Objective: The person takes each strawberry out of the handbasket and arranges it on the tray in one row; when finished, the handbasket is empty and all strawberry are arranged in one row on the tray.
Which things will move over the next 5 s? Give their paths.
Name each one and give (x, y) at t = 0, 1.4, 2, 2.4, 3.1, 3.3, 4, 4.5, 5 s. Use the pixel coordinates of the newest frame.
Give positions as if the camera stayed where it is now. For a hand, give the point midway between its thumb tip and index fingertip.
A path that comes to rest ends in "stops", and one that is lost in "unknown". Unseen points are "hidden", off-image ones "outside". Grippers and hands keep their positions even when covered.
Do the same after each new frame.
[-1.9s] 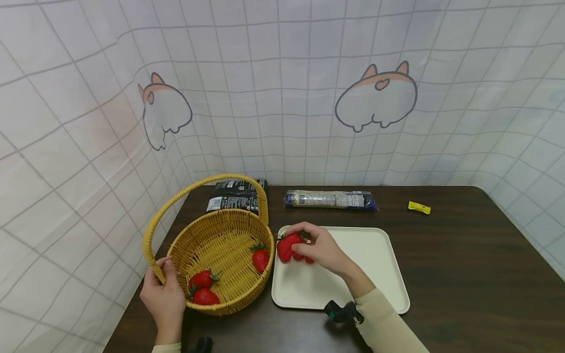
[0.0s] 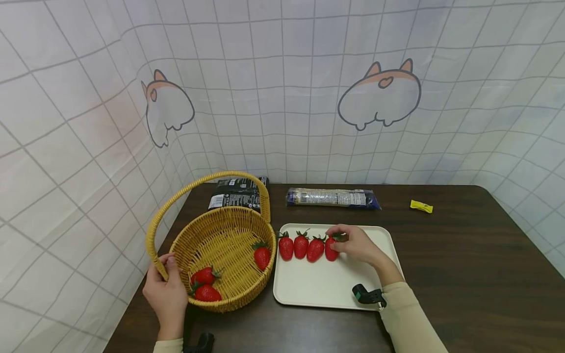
red strawberry: (262, 257) (262, 257) (262, 257) (262, 257) (262, 257) (262, 257) (255, 278) (249, 283) (238, 277)
right hand: (326, 239) (335, 221) (288, 233) (247, 243) (240, 254) (242, 257) (247, 275) (247, 282) (237, 270)

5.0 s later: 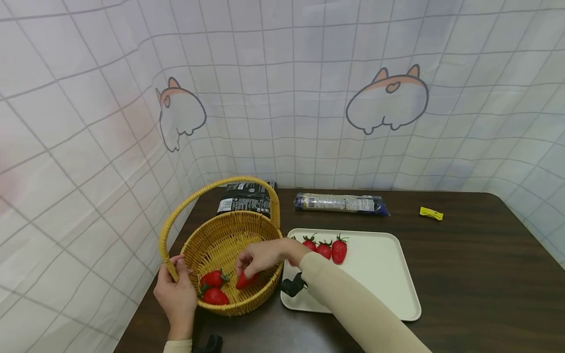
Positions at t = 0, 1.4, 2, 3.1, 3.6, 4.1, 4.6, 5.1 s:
red strawberry: (245, 279) (261, 257) (296, 252) (356, 229) (371, 232) (366, 250) (355, 252) (354, 252)
right hand: (245, 273) (259, 255) (293, 246) (354, 215) (367, 221) (359, 239) (351, 241) (349, 241)

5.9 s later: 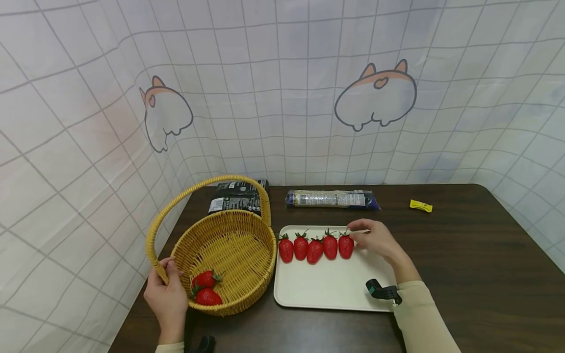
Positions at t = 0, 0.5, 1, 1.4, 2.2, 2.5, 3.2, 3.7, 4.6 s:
red strawberry: (208, 297) (208, 297) (208, 297) (208, 297) (206, 298) (206, 297) (211, 297) (214, 293) (258, 260)
right hand: (346, 229) (342, 217) (288, 236) (244, 251) (212, 290) (207, 290) (210, 293) (209, 288) (254, 253)

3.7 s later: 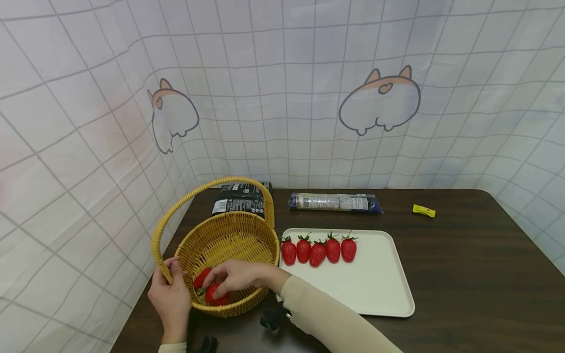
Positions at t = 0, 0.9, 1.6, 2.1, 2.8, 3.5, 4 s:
red strawberry: (216, 294) (261, 262) (320, 249) (356, 237) (370, 248) (367, 249) (364, 248)
right hand: (212, 289) (257, 254) (314, 239) (348, 228) (361, 238) stops

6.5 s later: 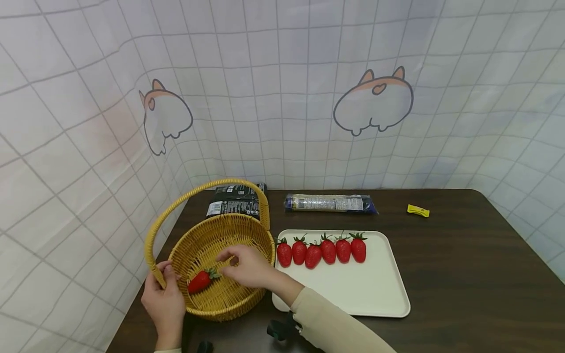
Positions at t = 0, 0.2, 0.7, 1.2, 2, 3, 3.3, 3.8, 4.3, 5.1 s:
red strawberry: (200, 281) (200, 281) (200, 281) (199, 282) (194, 290) (202, 291) (213, 287) (229, 267) (261, 249) (314, 231)
right hand: (220, 262) (216, 259) (209, 257) (204, 261) (196, 283) (201, 295) (212, 285) (229, 261) (262, 241) (314, 224)

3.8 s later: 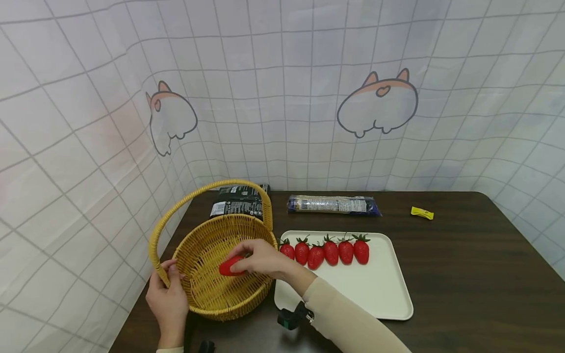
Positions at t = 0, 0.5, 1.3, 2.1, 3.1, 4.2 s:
red strawberry: (232, 267) (264, 249) (317, 233) (363, 224) (387, 236) (378, 253)
right hand: (232, 261) (264, 241) (316, 225) (361, 213) (380, 229) (370, 245)

